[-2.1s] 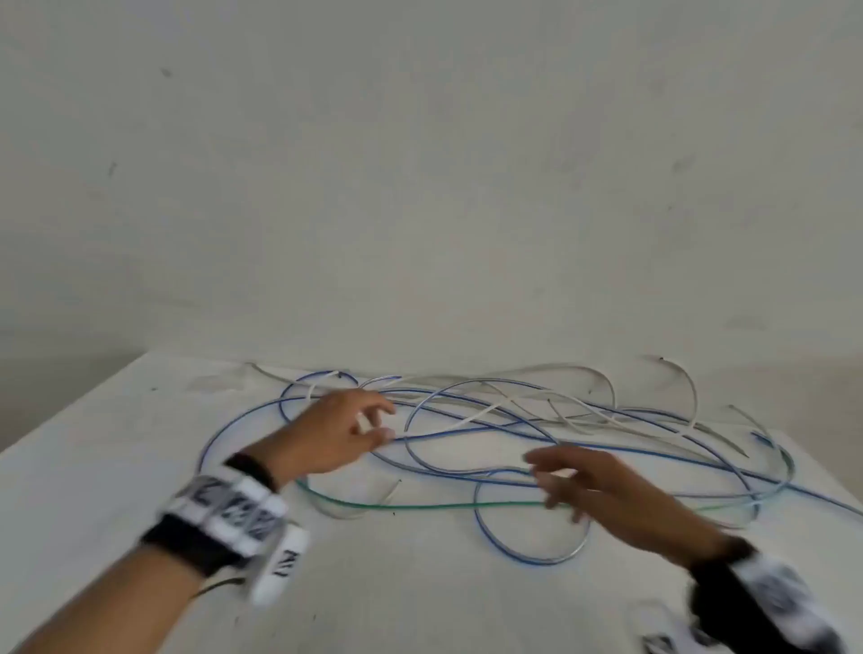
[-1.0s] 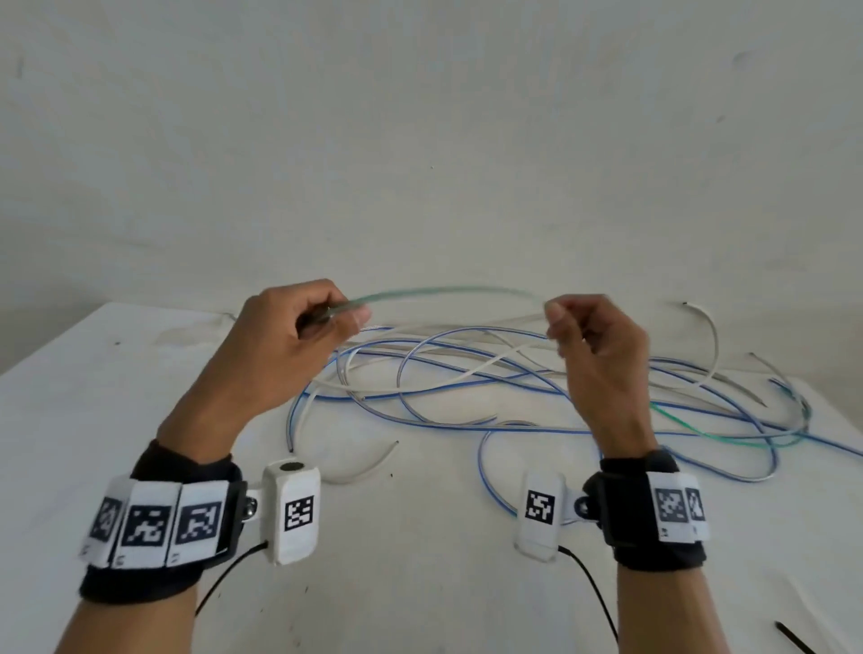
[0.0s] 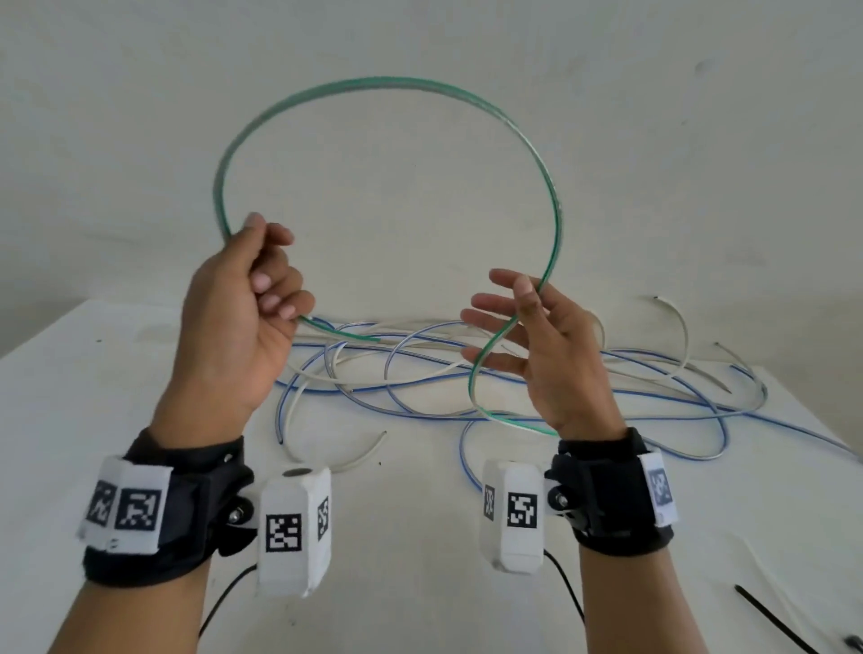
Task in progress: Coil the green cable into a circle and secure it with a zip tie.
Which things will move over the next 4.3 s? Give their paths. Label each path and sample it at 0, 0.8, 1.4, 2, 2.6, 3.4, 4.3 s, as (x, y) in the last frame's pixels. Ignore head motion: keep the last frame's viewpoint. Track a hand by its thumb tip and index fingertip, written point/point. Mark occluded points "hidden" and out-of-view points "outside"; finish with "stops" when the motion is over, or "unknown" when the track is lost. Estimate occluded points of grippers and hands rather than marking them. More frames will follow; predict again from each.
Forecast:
green cable: (445, 89) (390, 258) (398, 263) (411, 324) (404, 288) (404, 344) (403, 317)
left hand: (261, 224)/(282, 243) (299, 227)/(320, 274) (348, 252)/(360, 291) (363, 270)/(358, 264) (359, 282)/(380, 287) (414, 340)/(413, 338) (381, 304)/(388, 291)
right hand: (526, 279)/(495, 278) (420, 317)/(423, 331) (447, 290)/(458, 268) (469, 287)/(482, 278) (463, 295)/(444, 277) (413, 331)/(406, 308) (427, 315)/(433, 304)

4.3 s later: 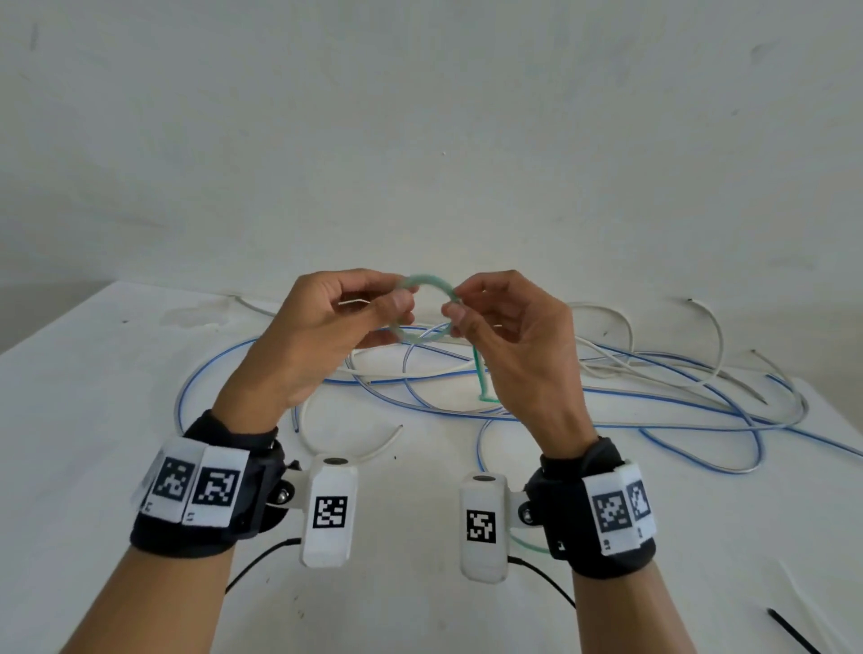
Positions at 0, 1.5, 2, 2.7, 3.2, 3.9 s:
green cable: (429, 309) (444, 288) (427, 335) (422, 284) (401, 350) (394, 289)
left hand: (406, 295)/(413, 281) (422, 268)/(423, 263) (423, 314)/(419, 308) (408, 269)/(410, 261) (415, 329)/(411, 323) (381, 260)/(384, 258)
right hand: (453, 308)/(460, 297) (482, 283)/(479, 281) (454, 310)/(463, 303) (458, 293)/(464, 274) (433, 334)/(422, 319) (444, 282)/(455, 280)

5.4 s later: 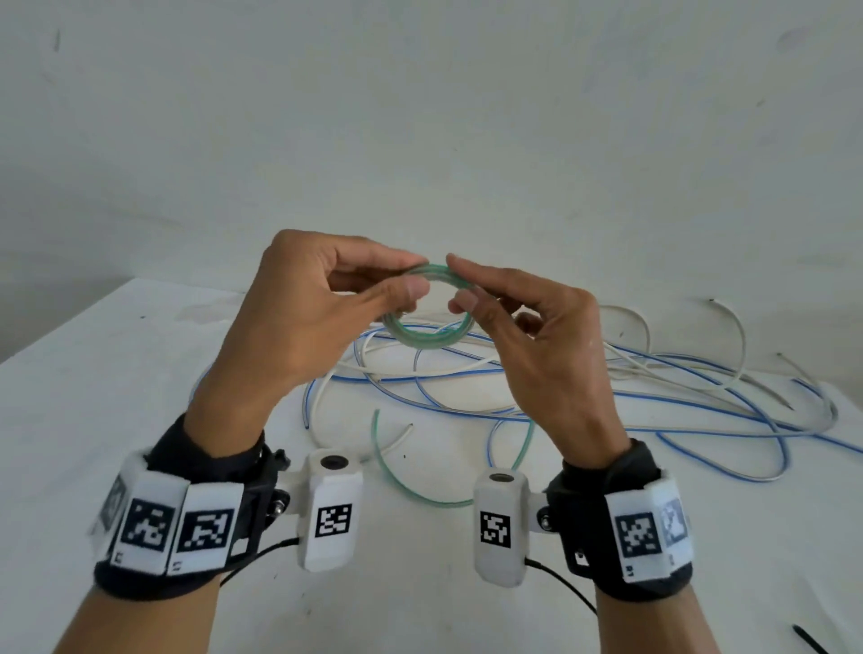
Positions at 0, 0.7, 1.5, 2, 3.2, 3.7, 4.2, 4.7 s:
green cable: (427, 306) (439, 234) (436, 289) (430, 301) (455, 281) (434, 304) (419, 321) (424, 286)
left hand: (426, 283)/(424, 258) (398, 225)/(403, 223) (407, 269)/(414, 266) (400, 276)/(404, 259) (423, 286)/(426, 273) (424, 289)/(427, 273) (393, 299)/(397, 291) (389, 266)/(398, 269)
right hand: (462, 293)/(452, 260) (491, 258)/(503, 208) (505, 275)/(490, 250) (473, 285)/(468, 262) (499, 266)/(503, 224) (476, 283)/(469, 261) (465, 290)/(460, 270) (468, 273)/(470, 242)

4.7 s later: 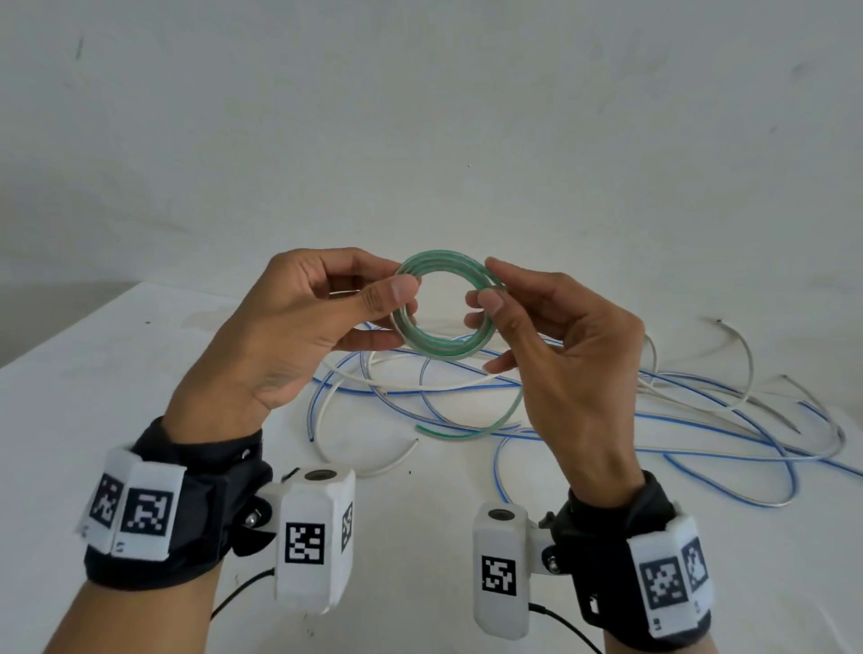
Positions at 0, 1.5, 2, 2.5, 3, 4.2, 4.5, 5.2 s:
green cable: (444, 305) (438, 321) (464, 294) (452, 341) (445, 389) (444, 310) (439, 282) (453, 372)
left hand: (409, 284)/(417, 286) (419, 297)/(424, 289) (431, 271)/(434, 269) (431, 299)/(423, 268) (440, 369)/(443, 354) (421, 300)/(424, 272) (410, 270)/(406, 249) (437, 294)/(452, 309)
right hand: (488, 293)/(492, 262) (489, 302)/(488, 293) (517, 284)/(511, 267) (482, 312)/(488, 310) (457, 355)/(460, 355) (491, 299)/(499, 292) (502, 287)/(497, 275) (480, 337)/(480, 333)

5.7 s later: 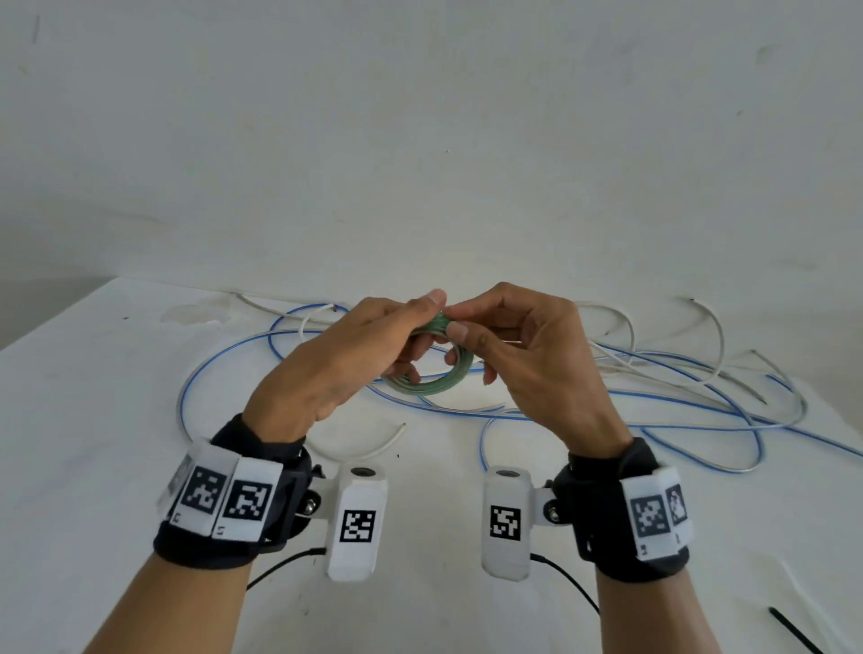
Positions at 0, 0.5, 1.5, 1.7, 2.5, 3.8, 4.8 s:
green cable: (431, 355) (502, 394) (539, 429) (478, 374) (431, 327) (440, 330) (481, 377)
white zip tie: (812, 603) (812, 603) (762, 451) (541, 357) (448, 292) (472, 296) (527, 350)
left hand: (442, 287)/(437, 344) (512, 343)/(499, 383) (545, 374)/(539, 413) (467, 326)/(462, 363) (437, 285)/(457, 291) (450, 287)/(467, 287) (500, 347)/(512, 354)
right hand: (454, 324)/(453, 322) (567, 355)/(560, 361) (728, 377)/(727, 387) (547, 312)/(543, 318) (467, 314)/(455, 328) (486, 309)/(479, 318) (531, 306)/(523, 310)

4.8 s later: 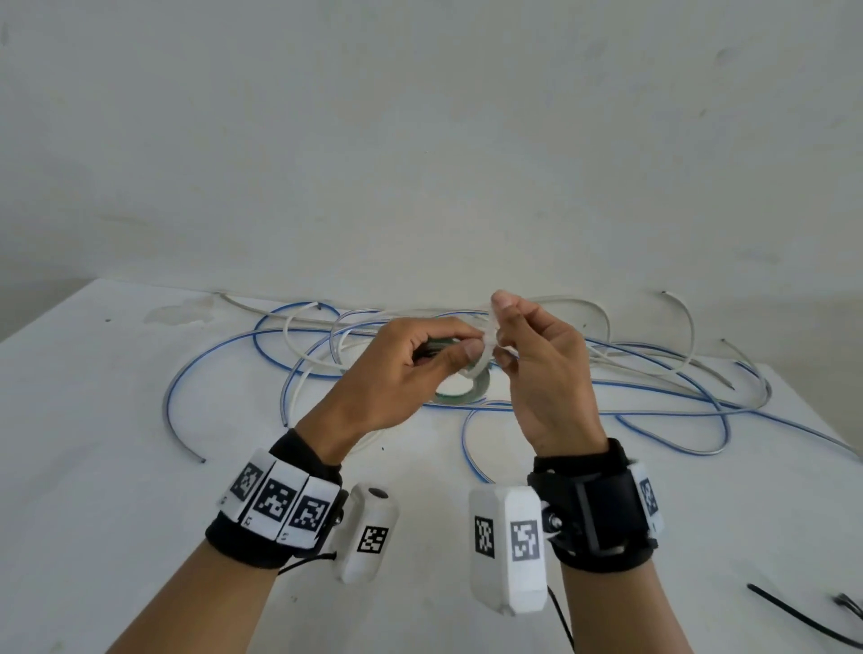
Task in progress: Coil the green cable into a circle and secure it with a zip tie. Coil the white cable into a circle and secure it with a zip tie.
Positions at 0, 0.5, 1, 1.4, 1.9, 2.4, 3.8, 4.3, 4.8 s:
green cable: (456, 371) (456, 371) (464, 374) (465, 375) (459, 386) (444, 353) (73, 468) (31, 485) (23, 488)
white zip tie: (487, 345) (493, 300) (505, 295) (499, 306) (492, 313) (481, 309) (64, 405) (35, 417) (34, 424)
left hand: (472, 342)/(484, 348) (469, 323)/(481, 341) (484, 327)/(479, 359) (485, 328)/(490, 356) (479, 332)/(474, 362) (462, 308)/(441, 300) (49, 472)/(37, 457) outside/(12, 439) (301, 394)/(302, 377)
right hand: (502, 302)/(495, 306) (492, 298)/(460, 316) (498, 298)/(471, 314) (507, 288)/(476, 308) (503, 293)/(478, 310) (504, 293)/(475, 301) (61, 498)/(108, 474) (58, 512)/(75, 471) (330, 410)/(346, 384)

